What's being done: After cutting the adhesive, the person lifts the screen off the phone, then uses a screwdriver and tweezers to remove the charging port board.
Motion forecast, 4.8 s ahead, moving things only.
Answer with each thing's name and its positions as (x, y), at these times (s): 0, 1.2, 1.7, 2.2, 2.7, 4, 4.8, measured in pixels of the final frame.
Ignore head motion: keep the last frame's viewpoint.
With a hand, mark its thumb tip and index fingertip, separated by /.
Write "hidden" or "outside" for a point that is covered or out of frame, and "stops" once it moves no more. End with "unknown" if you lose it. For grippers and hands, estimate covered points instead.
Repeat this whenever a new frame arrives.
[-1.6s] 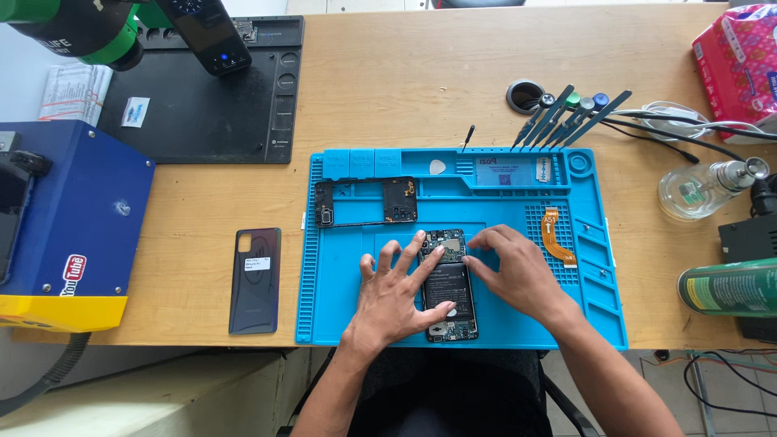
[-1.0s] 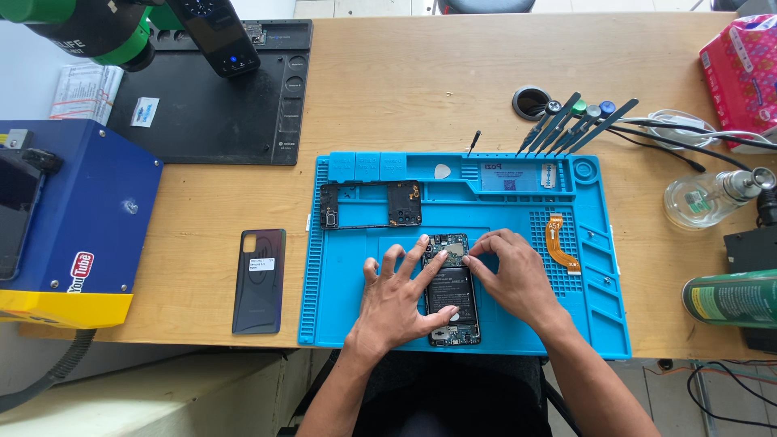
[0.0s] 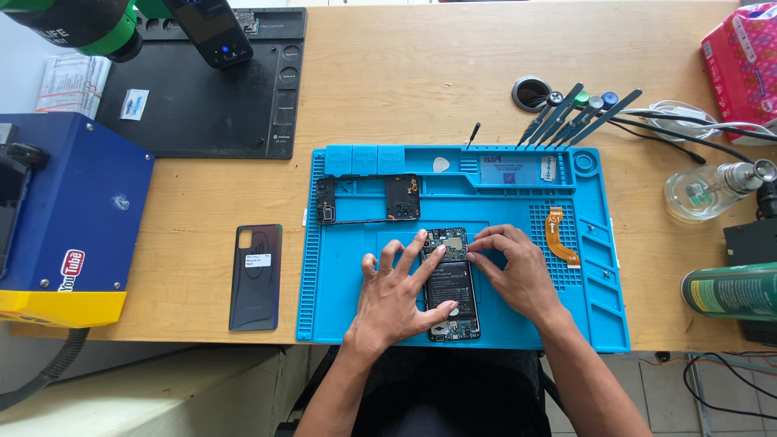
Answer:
long metal tweezers: (554, 114) (554, 114) (554, 114) (554, 114) (550, 109) (584, 159) (578, 252)
right hand: (475, 260)/(471, 255) (475, 264)/(470, 257) (530, 190)/(558, 152) (526, 181)/(546, 144) (532, 150)/(547, 124) (547, 193)/(567, 159) (535, 264)/(545, 249)

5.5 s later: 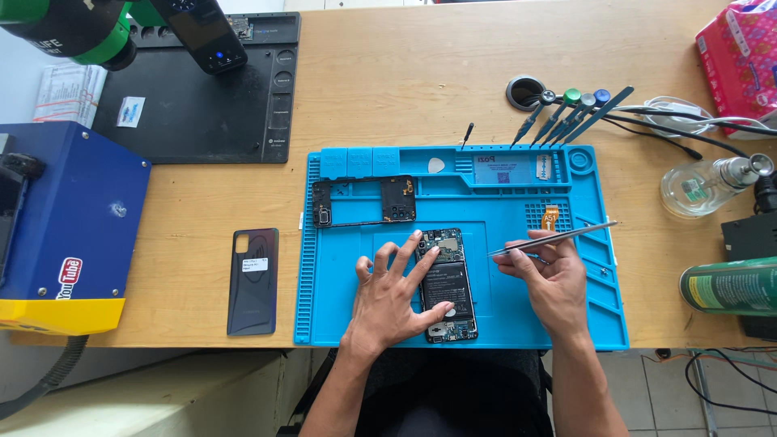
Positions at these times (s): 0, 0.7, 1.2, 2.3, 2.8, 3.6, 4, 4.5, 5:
long metal tweezers: (554, 238) (528, 230) (527, 231) (528, 233) (529, 236) (554, 244) (557, 252) (534, 271) (591, 286)
thin white antenna cable: hidden hidden hidden (471, 281) (471, 282) (480, 289) (480, 295) (468, 311) (461, 309)
left hand: (448, 311)/(437, 259) (448, 311)/(437, 258) (448, 311)/(436, 258) (448, 311)/(437, 259) (447, 312)/(437, 260) (448, 312)/(436, 259) (448, 311)/(436, 259) (480, 326)/(480, 300) (468, 311)/(464, 314)
right hand: (516, 260)/(528, 240) (509, 247)/(518, 230) (506, 247)/(515, 231) (507, 246)/(515, 234) (511, 249)/(518, 236) (536, 256)/(543, 243) (536, 265)/(544, 250) (505, 293)/(517, 274) (565, 288)/(573, 283)

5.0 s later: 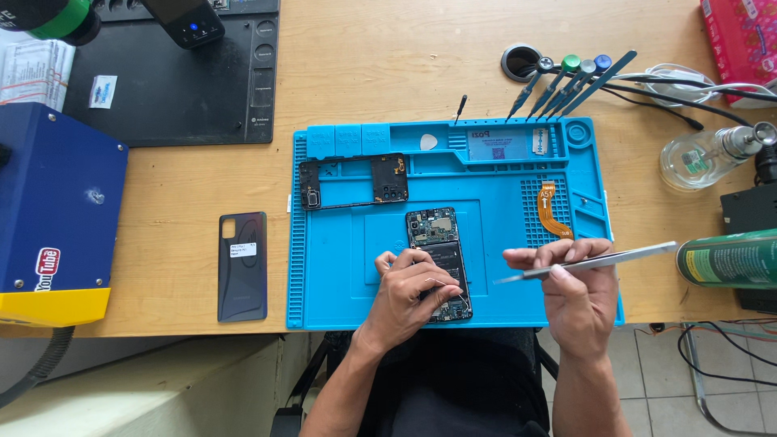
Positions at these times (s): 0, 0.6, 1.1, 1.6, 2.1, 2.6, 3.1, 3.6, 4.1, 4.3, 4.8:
long metal tweezers: (588, 263) (529, 275) (536, 339) (542, 335) (542, 330) (552, 323) (555, 316) (557, 332) (549, 375) (523, 358) (480, 342)
thin white antenna cable: (454, 290) (453, 294) (455, 287) (456, 284) (457, 284) (468, 281) (485, 282) (500, 275) (486, 285) (480, 289) (483, 265)
left hand: (461, 291)/(457, 295) (459, 310)/(456, 305) (459, 295)/(457, 290) (460, 288)/(458, 282) (462, 287)/(458, 282) (475, 286)/(470, 282) (494, 291)/(486, 281) (505, 292)/(497, 285) (524, 296)/(524, 294) (520, 277)/(524, 269) (439, 271)/(436, 252)
right hand: (560, 265)/(568, 261) (509, 292)/(493, 281) (507, 344)/(505, 333) (509, 346)/(507, 331) (509, 340)/(508, 329) (516, 327)/(519, 328) (571, 314)/(503, 311) (508, 347)/(516, 338) (512, 340)/(489, 322) (494, 325)/(482, 304) (473, 321)/(472, 316)

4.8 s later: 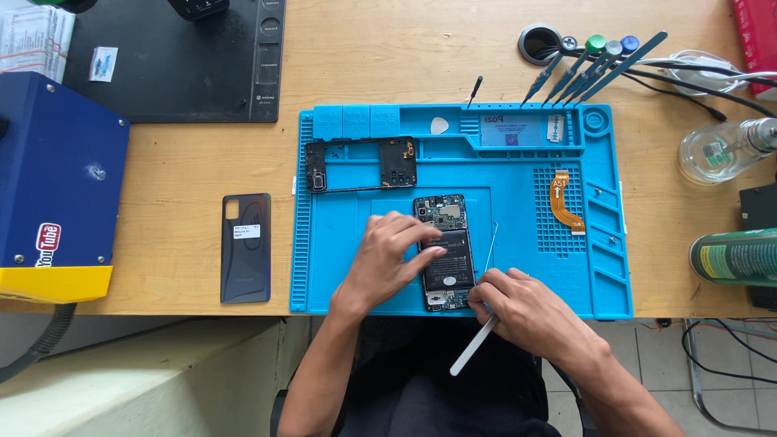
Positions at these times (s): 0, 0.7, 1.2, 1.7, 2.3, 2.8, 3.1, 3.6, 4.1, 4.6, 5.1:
long metal tweezers: (483, 333) (475, 327) (475, 325) (479, 330) (476, 331) (476, 329) (476, 329) (479, 327) (477, 327) (468, 317) (475, 324)
left hand: (445, 261)/(442, 241) (429, 280)/(428, 260) (435, 289)/(433, 270) (436, 294)/(434, 264) stops

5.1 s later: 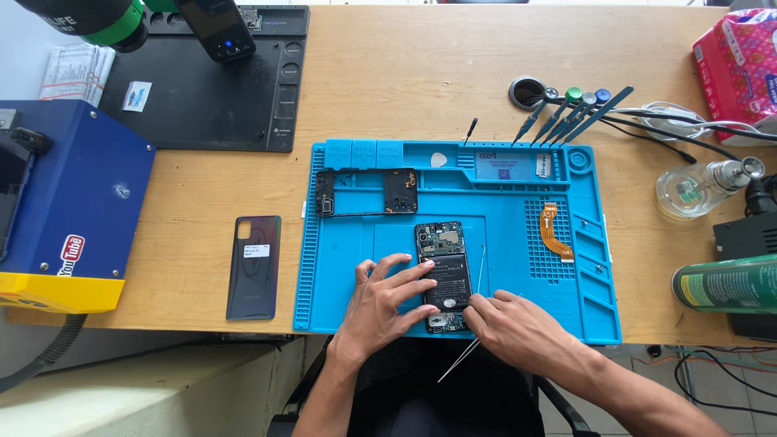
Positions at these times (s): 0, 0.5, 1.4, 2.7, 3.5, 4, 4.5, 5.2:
long metal tweezers: (471, 347) (469, 343) (468, 342) (459, 336) (460, 335) (465, 344) (463, 336) (460, 334)
left hand: (435, 317)/(435, 288) (435, 317)/(435, 288) (435, 317)/(435, 288) (436, 319)/(436, 288) (436, 318)/(436, 289) (436, 319)/(435, 287) (454, 347)/(439, 291) (456, 343)/(439, 291)

